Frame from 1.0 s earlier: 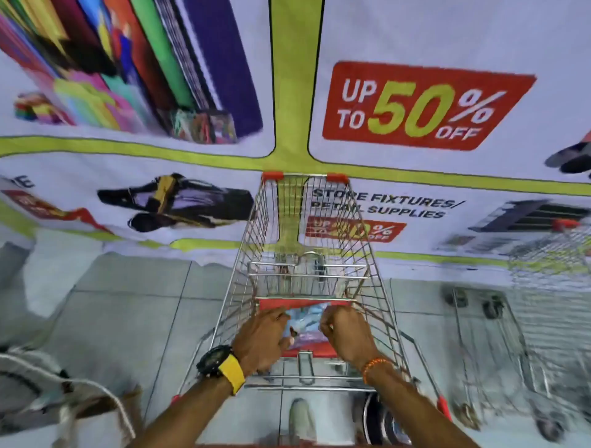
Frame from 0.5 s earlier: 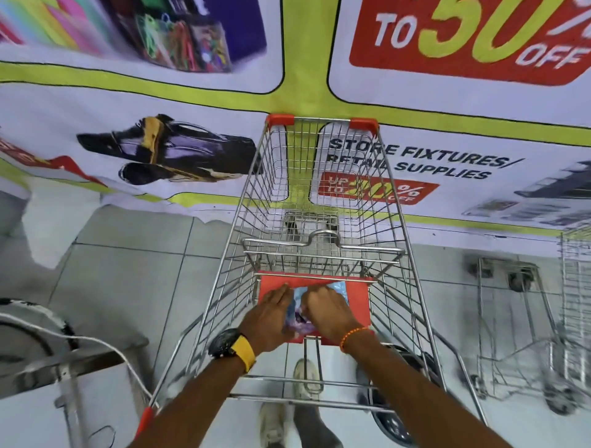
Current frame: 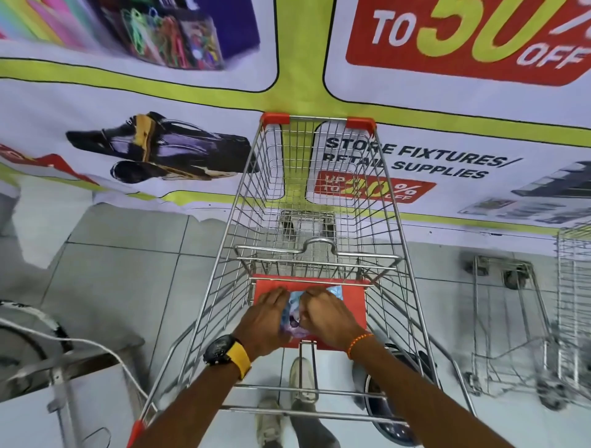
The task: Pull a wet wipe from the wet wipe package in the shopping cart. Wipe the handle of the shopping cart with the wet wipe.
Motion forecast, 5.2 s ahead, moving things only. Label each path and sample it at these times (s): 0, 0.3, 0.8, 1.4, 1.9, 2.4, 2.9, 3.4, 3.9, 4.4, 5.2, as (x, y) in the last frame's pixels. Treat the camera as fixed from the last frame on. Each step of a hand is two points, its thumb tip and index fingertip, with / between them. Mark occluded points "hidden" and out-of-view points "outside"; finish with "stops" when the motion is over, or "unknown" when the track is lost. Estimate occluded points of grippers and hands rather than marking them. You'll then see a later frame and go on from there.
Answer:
white wet wipe: hidden hidden (321, 323) (280, 364) outside outside outside outside outside outside outside
left hand: (295, 328)/(286, 289) (292, 334)/(288, 288) (299, 343)/(288, 288) (268, 365)/(273, 356) outside outside (180, 442)/(194, 430) (150, 427)/(186, 401) (163, 441)/(193, 408) (153, 441)/(186, 408) (171, 446)/(193, 411)
right hand: (305, 316)/(304, 310) (315, 314)/(313, 313) (339, 293)/(334, 296) (306, 337)/(299, 342) outside outside outside outside outside outside outside

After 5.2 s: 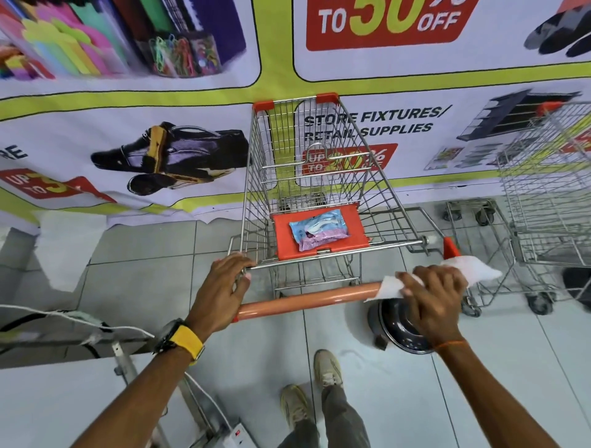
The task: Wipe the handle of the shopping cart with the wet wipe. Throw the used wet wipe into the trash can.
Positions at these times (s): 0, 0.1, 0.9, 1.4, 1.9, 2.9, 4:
white wet wipe: (436, 278) (434, 278) (346, 295) (446, 277) (533, 292) (568, 295) (498, 300)
left hand: (247, 274)/(254, 265) (246, 272)/(256, 265) (247, 269)/(252, 266) (248, 273)/(252, 269) (375, 292)/(365, 269) (499, 271)/(488, 249) (493, 264)/(483, 247)
right hand: (408, 279)/(402, 269) (412, 274)/(405, 269) (317, 297)/(319, 286) (459, 271)/(447, 251) (555, 300)/(547, 296) (573, 302)/(566, 298) (523, 315)/(512, 316)

